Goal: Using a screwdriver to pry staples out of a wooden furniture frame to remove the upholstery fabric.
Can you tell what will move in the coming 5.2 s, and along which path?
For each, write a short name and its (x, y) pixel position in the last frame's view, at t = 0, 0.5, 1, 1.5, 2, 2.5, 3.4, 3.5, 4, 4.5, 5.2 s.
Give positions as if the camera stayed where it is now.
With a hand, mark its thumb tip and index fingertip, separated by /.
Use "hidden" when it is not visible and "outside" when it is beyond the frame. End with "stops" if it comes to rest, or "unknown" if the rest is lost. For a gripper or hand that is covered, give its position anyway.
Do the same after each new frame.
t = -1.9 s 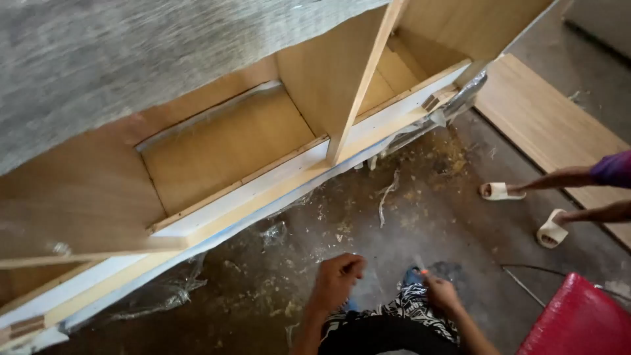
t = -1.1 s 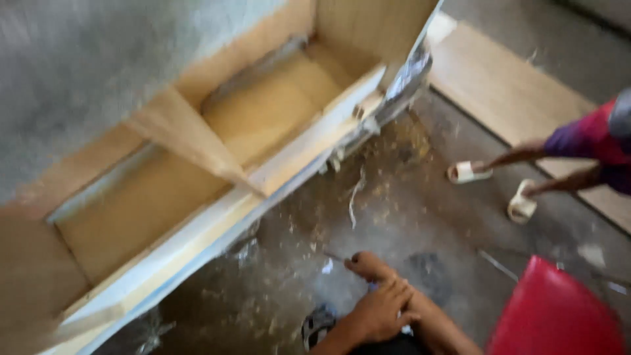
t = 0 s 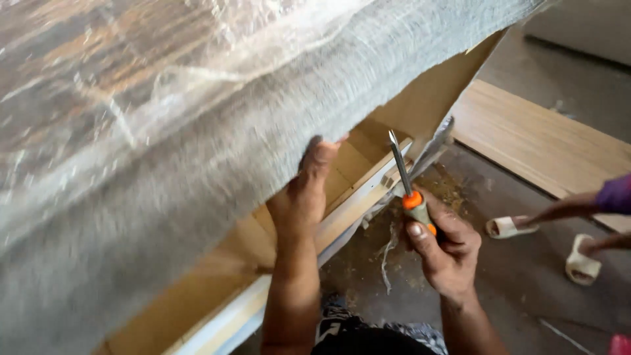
orange and grey handled screwdriver: (411, 199) (402, 176) (417, 191) (450, 197) (416, 165) (431, 153) (409, 148) (410, 148) (391, 148) (403, 147) (387, 146)
left hand: (332, 148)/(335, 138) (339, 140)/(302, 118) (378, 147)/(379, 133) (406, 193)/(386, 164) (349, 139)/(348, 125) (346, 135)/(351, 126) (352, 137)/(344, 114) (348, 139)/(344, 121) (342, 126)/(347, 99) (347, 136)/(349, 109) (332, 141)/(350, 109)
right hand: (412, 227)/(419, 190) (415, 197)/(406, 164) (433, 214)/(425, 182) (452, 219)/(459, 183) (424, 188)/(424, 153) (433, 160)/(455, 144) (406, 164)/(431, 143) (407, 159)/(434, 140) (389, 164)/(390, 140) (401, 162)/(419, 138) (385, 160)/(385, 136)

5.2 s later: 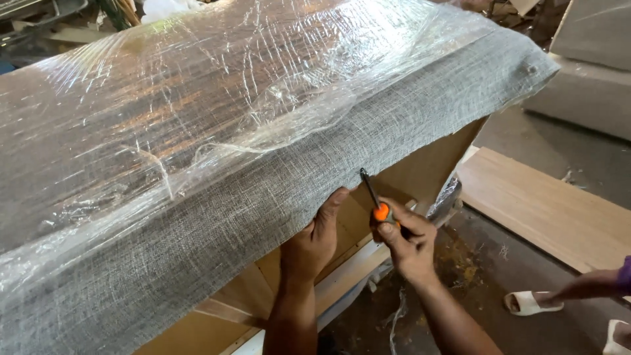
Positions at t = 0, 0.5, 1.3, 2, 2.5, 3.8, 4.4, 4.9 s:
orange and grey handled screwdriver: (381, 210) (381, 213) (427, 239) (424, 219) (433, 217) (412, 215) (398, 207) (395, 208)
left hand: (330, 204)/(345, 178) (338, 195)/(349, 172) (365, 189)/(367, 177) (367, 183)/(361, 165) (363, 193)/(365, 179) (369, 190)/(360, 168) (357, 179)/(365, 156) (355, 186)/(364, 159)
right hand: (379, 223)/(379, 202) (374, 231)/(380, 214) (428, 263)/(425, 245) (430, 236)/(436, 208) (436, 221)/(445, 210) (415, 232)/(416, 218) (397, 222)/(406, 199) (391, 220)/(393, 198)

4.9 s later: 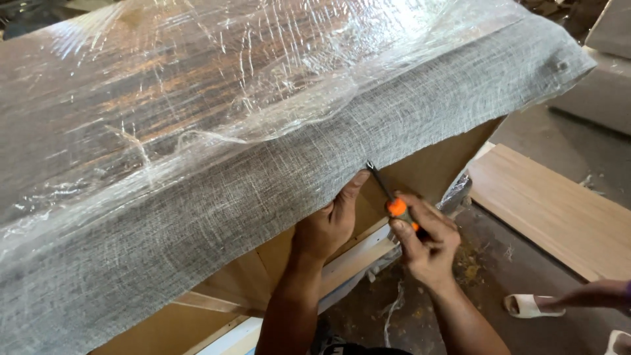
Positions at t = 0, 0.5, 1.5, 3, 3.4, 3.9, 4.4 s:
orange and grey handled screwdriver: (396, 206) (387, 214) (435, 224) (413, 205) (419, 209) (406, 208) (396, 212)
left hand: (355, 181)/(367, 154) (356, 186)/(369, 152) (371, 171)/(375, 165) (375, 181)/(375, 162) (374, 182)/(376, 162) (373, 175)/(380, 157) (372, 183)/(378, 164)
right hand: (392, 218)/(395, 196) (402, 224)/(379, 215) (436, 246)/(442, 230) (409, 220)/(421, 198) (419, 226)/(431, 203) (395, 223)/(401, 204) (406, 224)/(382, 206)

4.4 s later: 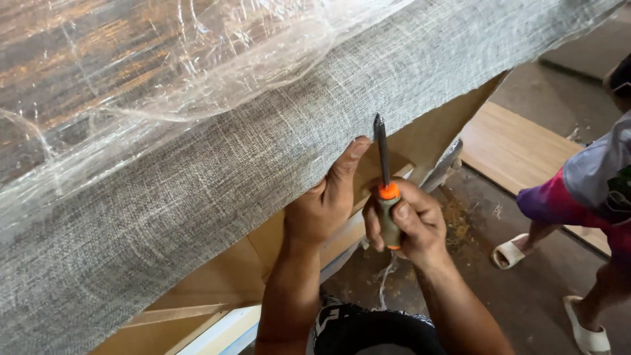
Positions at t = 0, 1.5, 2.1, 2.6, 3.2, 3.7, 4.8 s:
orange and grey handled screwdriver: (388, 190) (436, 180) (445, 181) (452, 184) (425, 177) (428, 181) (435, 182)
left hand: (359, 159)/(365, 136) (376, 139)/(375, 127) (375, 137)/(374, 120) (378, 141)/(377, 123) (370, 135)/(381, 115) (373, 137)/(378, 116) (371, 140)/(381, 120)
right hand: (400, 205)/(371, 185) (435, 194)/(458, 171) (448, 183)/(463, 173) (451, 184)/(467, 178) (417, 195)/(436, 169) (423, 195)/(441, 172) (432, 198)/(444, 176)

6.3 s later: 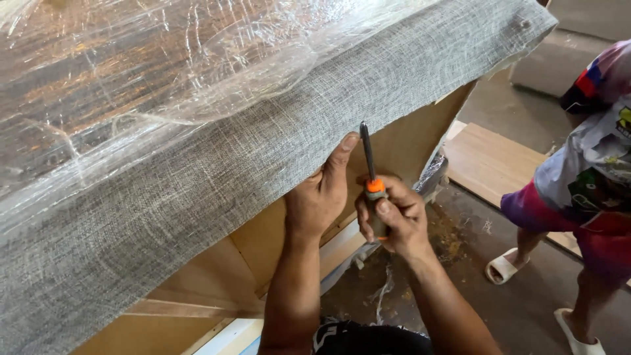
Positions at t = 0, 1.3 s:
orange and grey handled screwdriver: (375, 184) (384, 175)
right hand: (380, 204)/(366, 175) (372, 186)/(388, 168)

